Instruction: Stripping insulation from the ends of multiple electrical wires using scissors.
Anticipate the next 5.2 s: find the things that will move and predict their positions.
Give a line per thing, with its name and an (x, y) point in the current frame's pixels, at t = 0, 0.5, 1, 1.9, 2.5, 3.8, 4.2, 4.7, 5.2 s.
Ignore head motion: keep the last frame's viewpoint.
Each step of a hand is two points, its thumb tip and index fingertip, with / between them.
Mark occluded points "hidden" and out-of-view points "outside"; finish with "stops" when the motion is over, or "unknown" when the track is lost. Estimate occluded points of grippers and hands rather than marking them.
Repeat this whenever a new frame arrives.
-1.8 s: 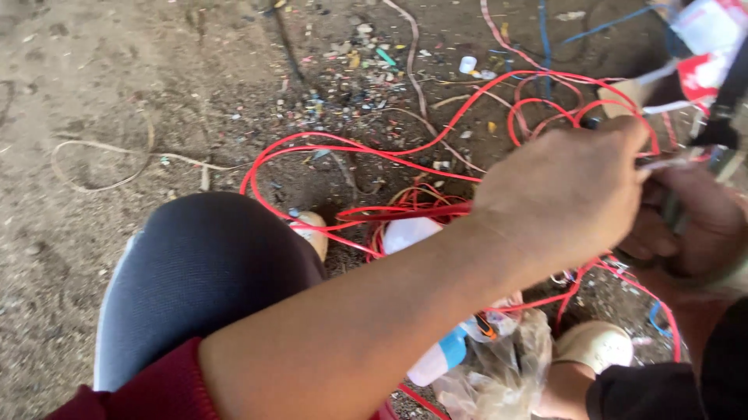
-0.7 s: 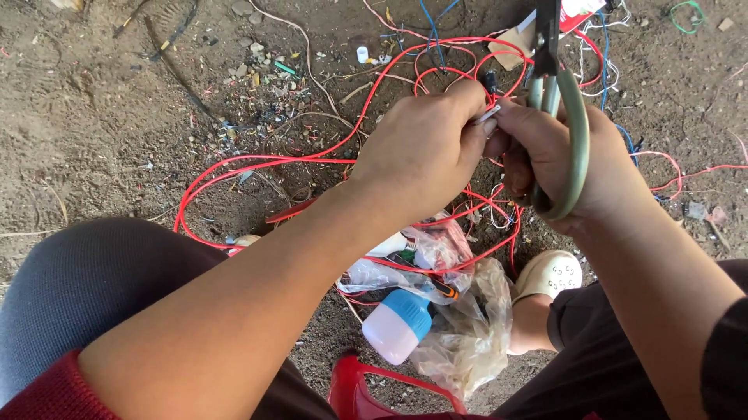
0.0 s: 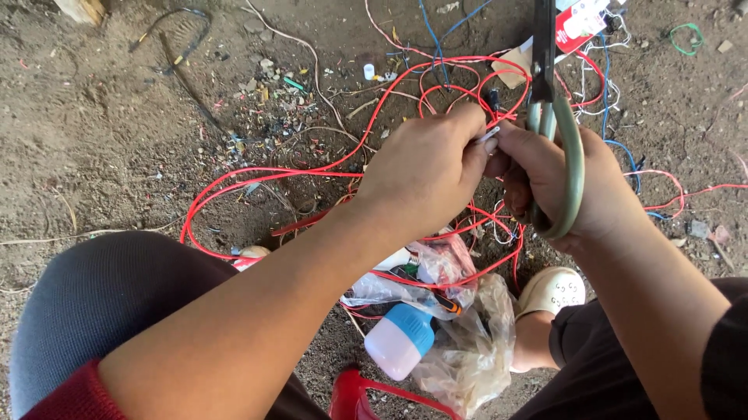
large scissors with grey-green handles: (542, 89) (557, 76) (554, 76) (548, 74) (506, 67) (532, 62) (541, 68) (565, 83) (575, 82)
red cable with white and black inner wires: (487, 135) (481, 114) (477, 119) (462, 121) (435, 133) (440, 120) (467, 126) (492, 133) (506, 139)
left hand: (488, 141)/(468, 143) (484, 128)/(465, 140) (492, 120)/(461, 142) (468, 123)/(455, 147) (424, 136)/(415, 155) (426, 128)/(419, 149) (459, 133)/(449, 151) (488, 138)/(475, 157) (499, 142)/(487, 163)
right hand: (507, 133)/(496, 167) (506, 122)/(496, 160) (499, 118)/(500, 154) (497, 113)/(485, 156) (465, 120)/(471, 141) (493, 93)/(474, 116) (493, 111)/(491, 135) (515, 120)/(521, 172) (523, 124)/(530, 166)

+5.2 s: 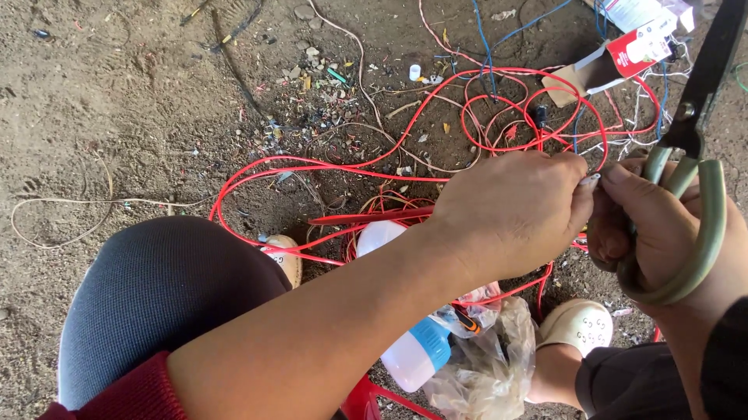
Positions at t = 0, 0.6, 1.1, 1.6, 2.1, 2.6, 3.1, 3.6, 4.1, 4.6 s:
large scissors with grey-green handles: (685, 133) (698, 132) (720, 136) (712, 147) (630, 177) (568, 175) (576, 182) (577, 179) (584, 195) (609, 178)
red cable with white and black inner wires: (590, 181) (589, 175) (571, 158) (495, 80) (490, 65) (491, 73) (491, 82) (487, 78) (487, 84) (502, 80)
left hand: (587, 186)/(563, 202) (591, 181)/(563, 202) (590, 166)/(555, 197) (521, 91)/(520, 97) (517, 76)/(526, 94) (521, 89)/(525, 112) (522, 97)/(526, 119) (518, 94)/(522, 112) (518, 105)/(526, 116) (531, 96)/(544, 112)
right hand: (611, 167)/(612, 213) (620, 172)/(617, 206) (634, 175)/(624, 193) (659, 153)/(629, 186) (582, 230)/(584, 204) (526, 233)/(592, 211) (526, 255)/(600, 227) (534, 230)/(606, 233) (549, 227)/(623, 253) (568, 239)/(636, 221)

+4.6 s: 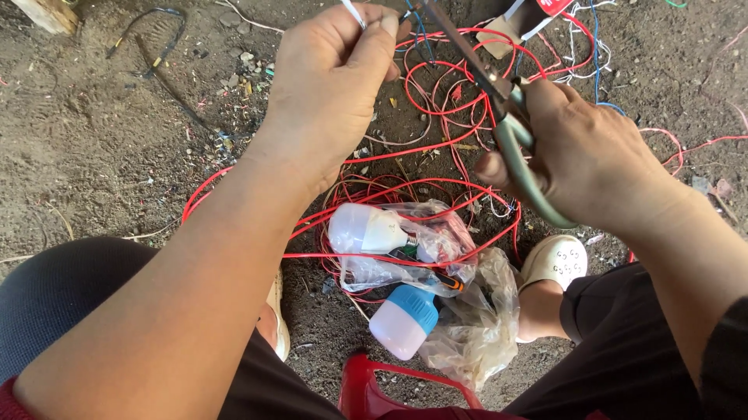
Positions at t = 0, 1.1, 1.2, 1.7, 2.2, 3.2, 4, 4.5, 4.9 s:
large scissors with grey-green handles: (500, 96) (481, 102) (483, 104) (479, 115) (504, 87) (491, 115) (580, 40) (591, 55) (595, 59)
red cable with white and black inner wires: (356, 16) (353, 25) (354, 25) (360, 32) (364, 20) (359, 41) (390, 67) (448, 115) (441, 113)
left hand: (390, 26)/(405, 39) (391, 24)/(402, 41) (392, 27)/(403, 42) (394, 36)/(408, 55) (393, 36)/(402, 47) (388, 65)/(384, 87) (424, 78)/(428, 82) (475, 116)/(475, 129) (464, 112)/(469, 118)
right hand: (477, 163)/(537, 131) (450, 190)/(515, 135) (451, 193)/(518, 144) (455, 194)/(530, 168) (489, 167)/(535, 130) (478, 202)/(557, 153) (518, 98)/(532, 148) (506, 80)/(530, 85) (501, 85)/(535, 83)

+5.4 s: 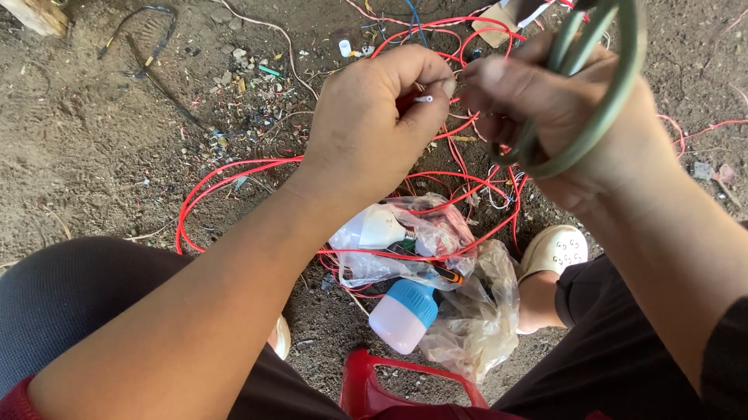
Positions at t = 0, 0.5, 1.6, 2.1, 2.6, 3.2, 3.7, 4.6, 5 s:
large scissors with grey-green handles: (584, 41) (631, 24) (572, 35) (578, 26) (599, 14) (604, 10) (610, 11) (450, 72) (454, 64)
red cable with white and black inner wires: (421, 99) (391, 87) (426, 98) (461, 85) (462, 115) (459, 123) (437, 65) (329, 110) (326, 114)
left hand: (438, 95)/(448, 102) (415, 89)/(416, 103) (450, 106)/(452, 88) (446, 109)/(467, 124) (456, 113)/(465, 132) (457, 99)/(457, 151) (448, 76)/(432, 96) outside/(322, 22) outside/(305, 37)
right hand: (481, 73)/(489, 80) (536, 34)/(577, 41) (473, 75)/(506, 77) (476, 74)/(517, 71) (490, 68)/(527, 51) (489, 76)/(523, 49) (500, 50)/(538, 39) (416, 154)/(473, 109) (415, 148)/(484, 98)

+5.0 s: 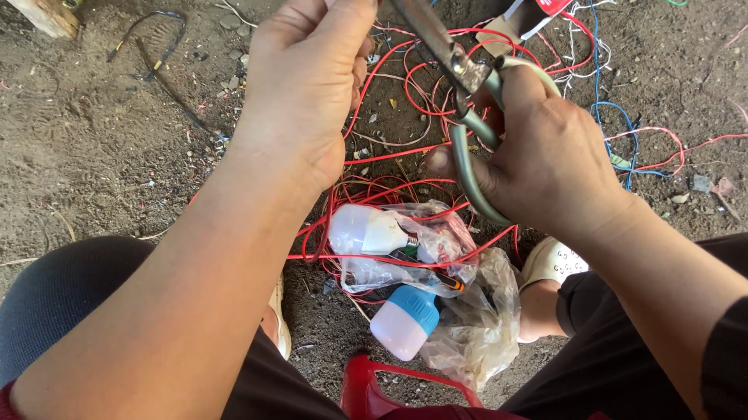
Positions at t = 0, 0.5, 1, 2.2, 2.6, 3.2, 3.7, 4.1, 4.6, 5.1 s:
large scissors with grey-green handles: (470, 77) (468, 94) (468, 104) (473, 90) (469, 102) (458, 116) (482, 91) (519, 64) (500, 85) (481, 108)
red cable with white and black inner wires: (349, 123) (352, 130) (356, 135) (366, 120) (375, 121) (368, 122) (372, 33) (344, 213) (325, 216) (357, 27)
left hand: outside/(334, 50) (375, 4)/(352, 46) (374, 19)/(351, 57) (378, 24)/(362, 55) (386, 29)/(366, 65) (378, 38)/(359, 70) (393, 31)/(376, 62) (399, 10)/(354, 67) (382, 17)/(355, 59) (379, 19)/(354, 68)
right hand: (430, 157)/(498, 110) (433, 191)/(496, 126) (441, 207)/(516, 149) (445, 184)/(527, 119) (441, 199)/(514, 142) (431, 198)/(496, 171) (472, 189)/(532, 139) (502, 162)/(561, 123) (487, 187)/(551, 131) (463, 221)/(533, 159)

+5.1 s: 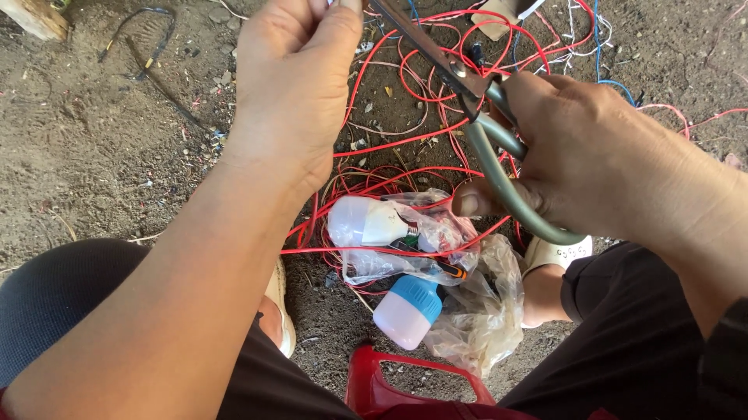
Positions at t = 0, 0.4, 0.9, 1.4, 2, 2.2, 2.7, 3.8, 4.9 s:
large scissors with grey-green handles: (470, 87) (462, 93) (474, 87) (591, 36) (573, 39) (582, 40) (602, 33) (577, 16) (472, 149)
red cable with white and black inner wires: (331, 5) (345, 125) (346, 125) (417, 37) (461, 59) (479, 78) (461, 99) (456, 110) (383, 104)
left hand: outside/(330, 49) outside/(321, 50) outside/(327, 51) (439, 37)/(428, 69) (457, 68)/(464, 58) (480, 93)/(468, 89) (461, 74)/(461, 107) (448, 90)/(454, 96) (378, 93)/(382, 104)
right hand: (455, 207)/(526, 139) (443, 205)/(524, 144) (457, 151)/(521, 154) (507, 39)/(490, 59) (499, 60)/(509, 108) (510, 54)/(520, 89) (510, 46)/(507, 43) (509, 37)/(517, 67) (455, 225)/(522, 188)

